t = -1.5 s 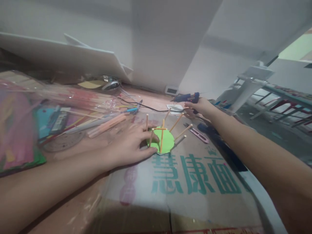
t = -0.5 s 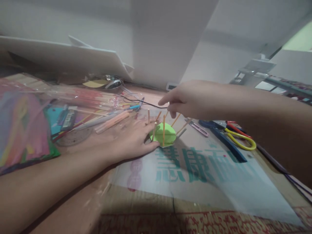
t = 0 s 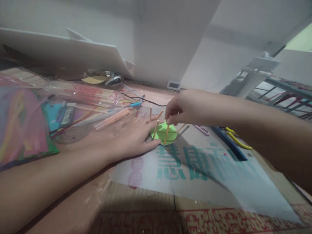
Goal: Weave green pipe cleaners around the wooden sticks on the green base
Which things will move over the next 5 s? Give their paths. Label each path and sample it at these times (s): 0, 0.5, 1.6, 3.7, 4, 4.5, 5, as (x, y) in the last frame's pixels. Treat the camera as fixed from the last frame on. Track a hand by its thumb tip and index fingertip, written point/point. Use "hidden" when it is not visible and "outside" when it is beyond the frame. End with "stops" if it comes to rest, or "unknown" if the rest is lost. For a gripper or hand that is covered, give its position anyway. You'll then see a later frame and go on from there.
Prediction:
blue hot glue gun: hidden (188, 98) (188, 98) (199, 86) (225, 78) (251, 93) (241, 162)
green base with upright wooden sticks: (164, 133) (164, 132) (165, 132) (178, 139) (180, 141) (168, 140) (167, 139)
left hand: (159, 141)/(165, 128) (160, 142)/(164, 130) (160, 141)/(163, 135) (166, 151)/(167, 140) (174, 152)/(179, 134) (162, 152)/(162, 137) (164, 149)/(162, 140)
right hand: (168, 121)/(167, 123) (173, 131)/(177, 136) (182, 153)/(174, 144) (191, 95)/(192, 95) (210, 87)/(210, 86) (225, 102)/(227, 99) (231, 164)/(221, 160)

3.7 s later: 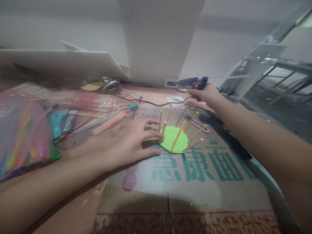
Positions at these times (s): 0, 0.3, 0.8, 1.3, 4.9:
blue hot glue gun: (195, 83) (219, 71) (242, 87) (220, 166) (194, 179)
green base with upright wooden sticks: (174, 140) (176, 141) (163, 140) stops
left hand: (161, 152)/(162, 141) (169, 153)/(174, 134) (158, 153)/(158, 138) (158, 150)/(158, 141) (151, 150)/(158, 141)
right hand: (189, 92)/(190, 92) (206, 83)/(207, 81) (221, 97)/(223, 93) (227, 164)/(218, 160) (212, 186)/(211, 180)

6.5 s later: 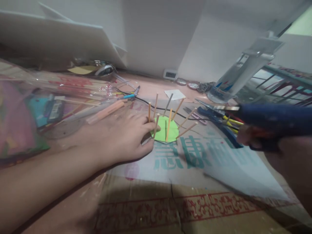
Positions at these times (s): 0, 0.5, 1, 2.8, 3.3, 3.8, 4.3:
blue hot glue gun: (210, 92) (209, 58) (180, 82) (183, 82) stops

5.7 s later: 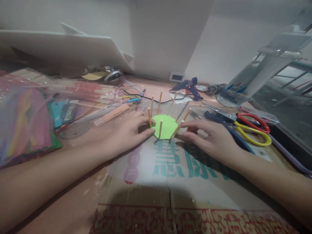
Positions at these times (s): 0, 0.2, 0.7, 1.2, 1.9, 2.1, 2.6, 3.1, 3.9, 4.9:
left hand: (155, 129)/(153, 126) (149, 129)/(146, 125) (156, 140)/(159, 138) (156, 140)/(158, 137) (157, 140)/(159, 138) (156, 139)/(159, 136) (144, 129)/(147, 129) (151, 124)/(151, 127) (152, 116)/(153, 115) (137, 130)/(142, 130)
right hand: (183, 131)/(179, 128) (175, 134)/(171, 130) (174, 133)/(169, 135) (173, 135)/(168, 132) (172, 135)/(169, 136) (171, 135)/(169, 138) (183, 125)/(181, 120) (179, 130)/(176, 133) (181, 121)/(177, 120) (195, 123)/(196, 125)

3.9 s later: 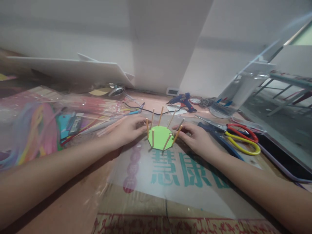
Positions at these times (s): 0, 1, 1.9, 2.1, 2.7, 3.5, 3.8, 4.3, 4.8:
left hand: (150, 127)/(151, 126) (136, 140)/(141, 140) (157, 147)/(155, 147) (157, 146)/(155, 145) (150, 147)/(153, 146) (149, 146)/(152, 145) (148, 156)/(145, 154) (153, 152)/(144, 149) (158, 146)/(156, 145)
right hand: (176, 132)/(172, 131) (187, 133)/(189, 135) (164, 146)/(161, 147) (164, 146)/(162, 147) (164, 146)/(162, 146) (169, 154)/(164, 152) (172, 152)/(174, 157) (171, 149)/(166, 144) (167, 147)/(164, 144)

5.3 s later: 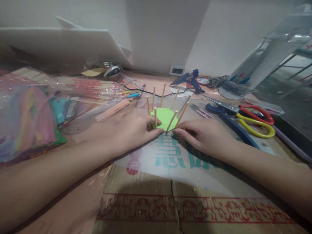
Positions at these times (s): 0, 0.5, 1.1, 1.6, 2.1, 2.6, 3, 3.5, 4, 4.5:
bundle of colorful pipe cleaners: (30, 120) (30, 120) (30, 120) (30, 120) (45, 133) (1, 77) outside hidden hidden hidden
left hand: (162, 129)/(158, 128) (160, 129)/(159, 126) (157, 127)/(158, 129) (159, 127)/(160, 125) (57, 99)/(35, 105) outside unknown
right hand: (177, 131)/(174, 132) (180, 136)/(171, 132) (176, 127)/(170, 125) (172, 126)/(169, 126) (189, 146)/(189, 149) (188, 151)/(187, 155) unknown

